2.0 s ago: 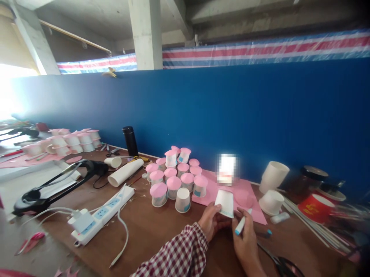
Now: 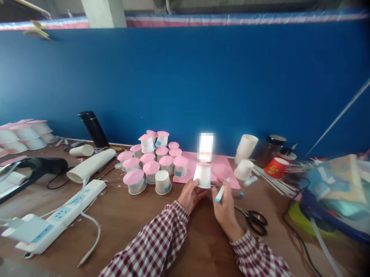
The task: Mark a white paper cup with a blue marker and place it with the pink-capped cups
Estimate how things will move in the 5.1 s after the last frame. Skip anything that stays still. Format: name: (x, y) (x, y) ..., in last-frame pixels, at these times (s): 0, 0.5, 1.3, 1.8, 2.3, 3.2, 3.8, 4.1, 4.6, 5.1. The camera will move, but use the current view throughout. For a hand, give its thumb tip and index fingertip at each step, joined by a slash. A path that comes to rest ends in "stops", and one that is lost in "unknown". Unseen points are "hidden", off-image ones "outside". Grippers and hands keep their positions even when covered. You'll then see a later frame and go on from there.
white and blue marker: (221, 192) (223, 192) (229, 194) (235, 196) (232, 196) (225, 193) stops
left hand: (198, 179)/(202, 177) (203, 183)/(203, 177) (204, 183)/(206, 179) (207, 184)/(206, 178) stops
right hand: (214, 188)/(217, 180) (215, 187)/(218, 180) (224, 187)/(223, 180) (229, 190)/(226, 181) (222, 190)/(222, 186) (220, 189)/(217, 181) stops

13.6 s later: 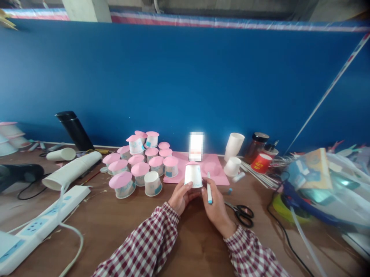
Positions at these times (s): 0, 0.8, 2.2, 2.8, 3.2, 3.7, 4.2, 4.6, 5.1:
right hand: (204, 188)/(203, 179) (203, 189)/(203, 179) (206, 184)/(208, 176) (205, 185)/(208, 177) (204, 185)/(207, 177) (207, 193)/(207, 176) (208, 189)/(207, 186) (212, 188)/(211, 188) (211, 187)/(211, 187)

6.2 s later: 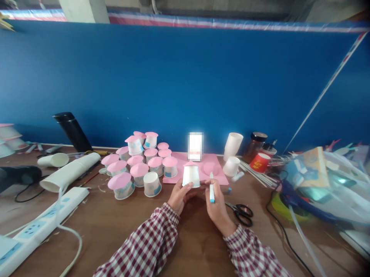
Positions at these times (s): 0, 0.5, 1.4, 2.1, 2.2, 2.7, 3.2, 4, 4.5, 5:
left hand: (193, 182)/(195, 178) (194, 182)/(195, 178) (193, 182)/(193, 178) (192, 182)/(194, 178) (193, 182)/(194, 178) (193, 182)/(194, 176) (193, 182)/(193, 177) (195, 184)/(191, 177) (200, 189)/(193, 179) (199, 189)/(193, 179)

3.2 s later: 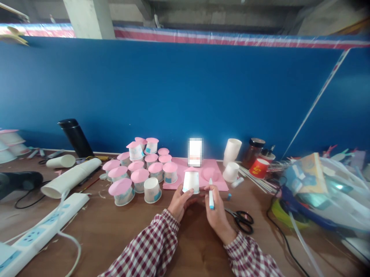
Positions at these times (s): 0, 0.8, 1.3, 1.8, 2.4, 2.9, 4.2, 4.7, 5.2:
white and blue marker: (211, 195) (216, 199) (212, 202) (211, 202) (210, 202) (210, 202) (217, 196) stops
left hand: (193, 188)/(193, 183) (195, 189)/(191, 183) (199, 195)/(193, 184) stops

